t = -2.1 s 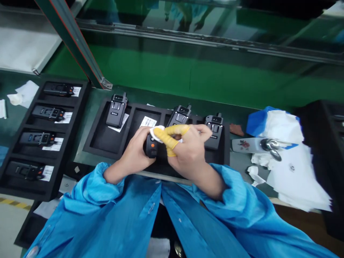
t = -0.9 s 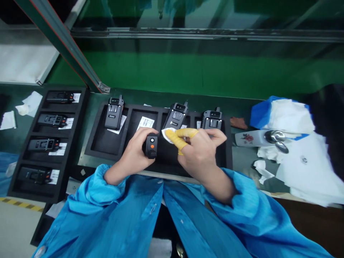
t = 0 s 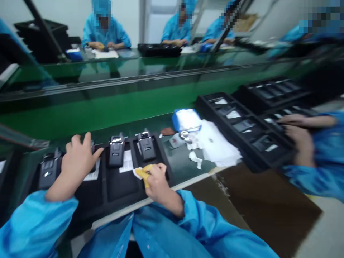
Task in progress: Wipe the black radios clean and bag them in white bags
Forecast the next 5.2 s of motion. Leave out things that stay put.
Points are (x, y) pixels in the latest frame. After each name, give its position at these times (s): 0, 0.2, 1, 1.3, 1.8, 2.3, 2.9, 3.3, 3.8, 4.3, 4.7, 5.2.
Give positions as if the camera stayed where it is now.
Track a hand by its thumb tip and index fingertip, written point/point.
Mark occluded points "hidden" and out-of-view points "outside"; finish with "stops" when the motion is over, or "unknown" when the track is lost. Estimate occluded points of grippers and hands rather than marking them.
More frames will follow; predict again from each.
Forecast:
black radio: (81, 153) (88, 154) stops
black radio: (116, 151) (120, 144) (126, 175) (127, 181) (129, 181) (126, 180) (128, 183) (119, 156) (119, 146) stops
black radio: (145, 145) (145, 145) (145, 145) (145, 145) (145, 145) (145, 145) (145, 145) (145, 145) (145, 145) (149, 142) (162, 172) (155, 189)
small white wiping cloth: (138, 173) (139, 172) (137, 161) (123, 171) (129, 168) (137, 169) (143, 170) (155, 172) (159, 179) (158, 182) (179, 162) (167, 175)
left hand: (104, 144)/(92, 132) (129, 145)/(115, 129) (126, 184)/(128, 166) (128, 187)/(129, 169) (127, 187)/(130, 170) (126, 188)/(129, 170) (127, 188)/(131, 171) (130, 163)/(114, 139) (136, 141)/(124, 127) (155, 152)/(136, 133) (160, 182)/(161, 160) (154, 199)/(158, 171)
right hand: (147, 178)/(137, 173) (145, 179)/(134, 170) (146, 163)/(133, 159) (134, 176)/(124, 179) (143, 170)/(130, 172) (150, 172)/(137, 174) (157, 171)/(148, 174) (167, 175)/(157, 175) (167, 181)/(156, 177) (171, 179)/(157, 178) (187, 164)/(177, 160) (180, 172)/(162, 177)

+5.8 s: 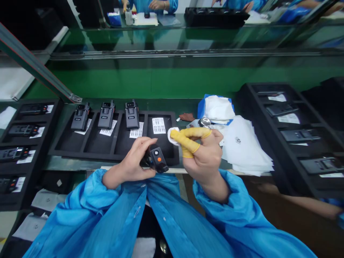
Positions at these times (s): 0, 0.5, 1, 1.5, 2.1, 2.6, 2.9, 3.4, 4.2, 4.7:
black radio: (156, 158) (157, 148) (197, 175) (163, 116) (161, 119) stops
small white wiping cloth: (173, 135) (178, 141) (186, 145) (226, 126) (196, 113) (159, 108) (164, 113) (159, 109) stops
left hand: (152, 164)/(160, 140) (162, 155)/(149, 123) (180, 175)/(182, 126) (170, 122)/(155, 103) (163, 151)/(164, 136) (160, 148)/(162, 135) stops
right hand: (181, 142)/(165, 135) (190, 144)/(177, 139) (198, 150)/(187, 146) (232, 136)/(224, 130) (204, 120)/(194, 115) (165, 111)/(160, 115) (170, 115)/(166, 122) (166, 111)/(163, 118) (166, 113)/(163, 121) (170, 109)/(167, 116)

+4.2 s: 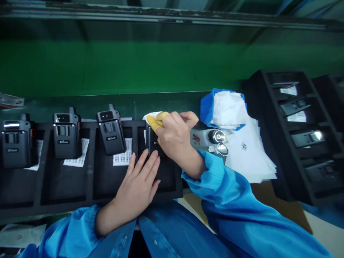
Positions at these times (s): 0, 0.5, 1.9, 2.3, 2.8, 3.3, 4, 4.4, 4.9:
small white wiping cloth: (150, 118) (153, 117) hidden (162, 117) (164, 116) (153, 144) (165, 141) (217, 136) (159, 141)
right hand: (161, 124)/(158, 133) (168, 120)/(163, 128) unknown

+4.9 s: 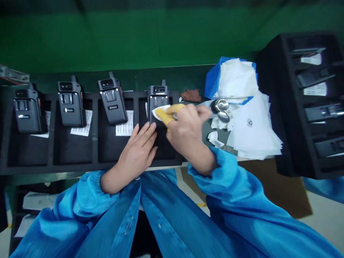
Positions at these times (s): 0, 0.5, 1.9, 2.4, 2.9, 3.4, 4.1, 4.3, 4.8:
small white wiping cloth: (160, 112) (178, 114) (111, 83) (128, 77) (123, 81) (118, 84) (138, 86) (125, 93) (135, 105)
left hand: (154, 144)/(158, 133) (153, 145)/(157, 134) (137, 145)/(130, 126) (136, 146)/(131, 127) (136, 145)/(131, 128) (135, 145)/(130, 128) (134, 144)/(130, 130) (128, 142)/(126, 129) (126, 142)/(126, 132)
right hand: (170, 117)/(166, 121) (188, 123)/(182, 125) (119, 79)/(123, 91) (132, 78)/(133, 87) unknown

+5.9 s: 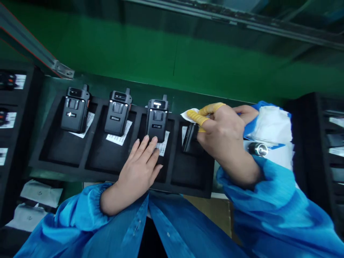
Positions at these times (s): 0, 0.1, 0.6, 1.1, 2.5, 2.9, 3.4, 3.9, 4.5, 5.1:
small white wiping cloth: (189, 115) (187, 112) (128, 89) (148, 92) (121, 105) (142, 100) (141, 121) (88, 88) (93, 89) (98, 93)
left hand: (161, 162)/(161, 150) (159, 163)/(159, 151) (124, 150)/(125, 133) (123, 149)/(125, 133) (123, 150)/(124, 134) (123, 150)/(124, 134) (119, 148)/(121, 134) (85, 143)/(77, 126) stops
right hand: (199, 120)/(192, 124) (197, 118)/(189, 120) (136, 91)/(130, 96) (149, 93)/(147, 102) (126, 106)/(124, 113) (149, 104)/(147, 111) (148, 121)/(146, 128) (87, 83)/(89, 93) (92, 83)/(95, 94) (92, 87)/(100, 97)

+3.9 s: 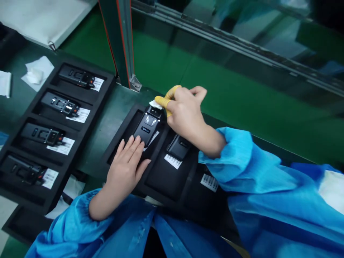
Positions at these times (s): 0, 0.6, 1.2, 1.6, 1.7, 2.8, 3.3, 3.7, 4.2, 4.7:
small white wiping cloth: (156, 104) (159, 106) (164, 111) (166, 110) (152, 120) hidden (271, 226) stops
crumpled white wiping cloth: hidden hidden hidden hidden hidden (265, 213) (256, 207) (258, 207) (221, 195) (215, 193)
right hand: (167, 103)/(158, 110) (170, 104)/(162, 112) (171, 109)/(167, 116) (171, 109)/(168, 115) (158, 116)/(158, 124) unknown

